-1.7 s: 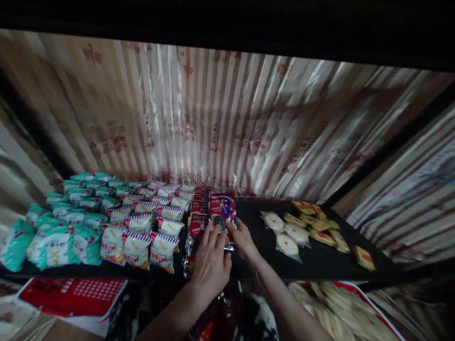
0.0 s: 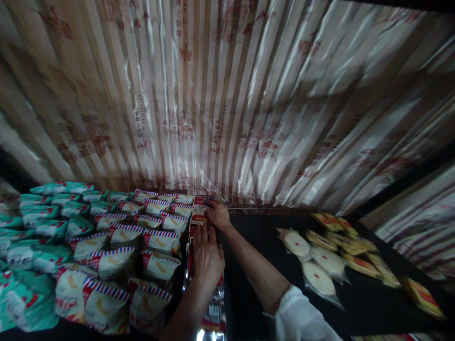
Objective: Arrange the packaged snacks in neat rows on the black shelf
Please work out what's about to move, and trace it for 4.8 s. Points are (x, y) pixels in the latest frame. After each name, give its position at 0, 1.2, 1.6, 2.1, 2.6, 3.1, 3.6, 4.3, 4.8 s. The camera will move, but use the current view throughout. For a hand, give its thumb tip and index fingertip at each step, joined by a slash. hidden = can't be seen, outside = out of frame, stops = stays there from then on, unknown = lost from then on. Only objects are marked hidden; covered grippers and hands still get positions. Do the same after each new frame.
red and silver foil snack packet: hidden hidden outside outside outside outside (235, 296) (207, 223) (203, 219)
left hand: (216, 243)/(213, 227) outside outside outside outside outside outside/(231, 336) (209, 261)/(205, 239) (204, 257)/(202, 236)
right hand: (208, 208)/(208, 204) (254, 327)/(247, 315) outside unknown

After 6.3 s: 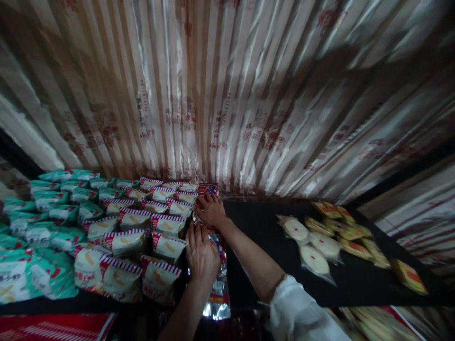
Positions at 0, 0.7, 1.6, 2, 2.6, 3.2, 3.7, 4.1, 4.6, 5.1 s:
red and silver foil snack packet: hidden hidden (201, 334) (201, 338) outside outside (235, 260) (213, 241) (208, 240) (206, 234)
left hand: (207, 240)/(205, 225) (221, 289)/(230, 272) outside/(197, 339) outside/(191, 316) outside outside/(223, 340) outside/(214, 311) (211, 314)/(221, 285) (209, 306)/(212, 277) (209, 308)/(212, 277)
right hand: (195, 207)/(198, 197) (225, 228)/(221, 219) outside outside outside outside/(249, 337) (246, 266)/(242, 256) (221, 242)/(224, 227) (218, 243)/(217, 228) (211, 244)/(210, 228)

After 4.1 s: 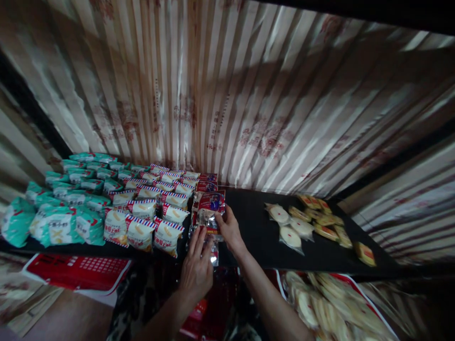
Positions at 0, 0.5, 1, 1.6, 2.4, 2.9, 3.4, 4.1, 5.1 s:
red and silver foil snack packet: hidden hidden hidden hidden hidden hidden (191, 294) (205, 303) (229, 273)
left hand: (206, 257)/(214, 239) (204, 253)/(208, 234) (204, 256)/(207, 236) (206, 254)/(207, 236) (194, 301)/(205, 288) unknown
right hand: (216, 212)/(219, 203) (214, 214)/(214, 204) (208, 215)/(209, 204) (200, 208)/(202, 197) (222, 261)/(218, 260) unknown

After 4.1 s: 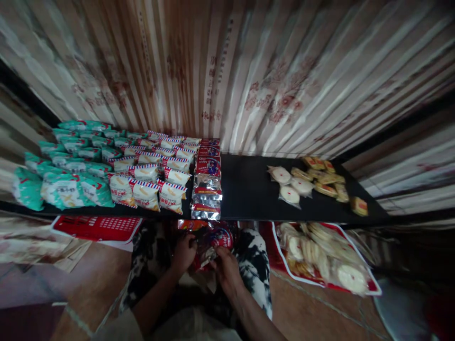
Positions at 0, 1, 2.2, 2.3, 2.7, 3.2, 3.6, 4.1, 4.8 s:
red and silver foil snack packet: (210, 246) (230, 218) (229, 201) (231, 194) (239, 178) (222, 173) (213, 164) (209, 159) (209, 156)
left hand: (194, 244)/(198, 238) (223, 248)/(224, 233) (209, 227)/(211, 213) (205, 222)/(206, 207) (215, 206)/(217, 191) (216, 208)/(216, 194) stops
right hand: (215, 247)/(219, 251) (244, 241)/(240, 229) (236, 195)/(237, 193) (239, 189)/(240, 188) (245, 175)/(248, 175) (228, 168)/(230, 165) (219, 160)/(221, 154) (216, 160)/(215, 153) (197, 156)/(201, 148)

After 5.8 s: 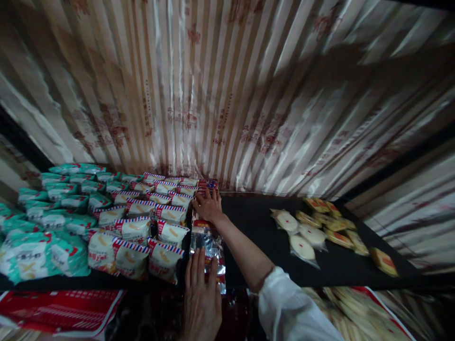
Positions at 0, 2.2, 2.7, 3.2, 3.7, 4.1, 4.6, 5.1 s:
red and silver foil snack packet: hidden (198, 311) (216, 315) (262, 335) (242, 281) (235, 226) (215, 211) (211, 194)
left hand: (216, 281)/(218, 258) (193, 336)/(201, 333) outside outside (247, 310)/(245, 310) (230, 273)/(232, 243) (217, 260)/(221, 236) (219, 217)/(218, 201)

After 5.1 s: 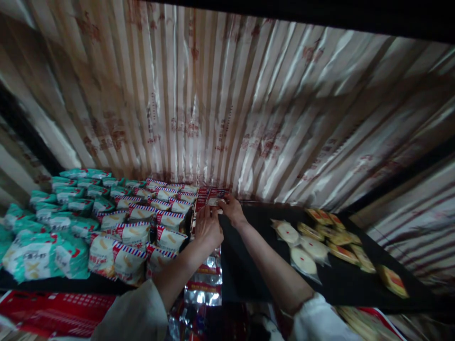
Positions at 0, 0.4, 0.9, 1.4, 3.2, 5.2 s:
red and silver foil snack packet: (212, 202) (208, 196) (207, 194) (205, 196) (205, 200) (205, 200)
left hand: (217, 225)/(217, 209) (214, 211)/(212, 202) (212, 209)/(211, 203) (214, 212)/(211, 204) unknown
right hand: (219, 201)/(219, 198) (212, 194)/(210, 196) (210, 194)/(209, 195) (210, 191)/(208, 191) unknown

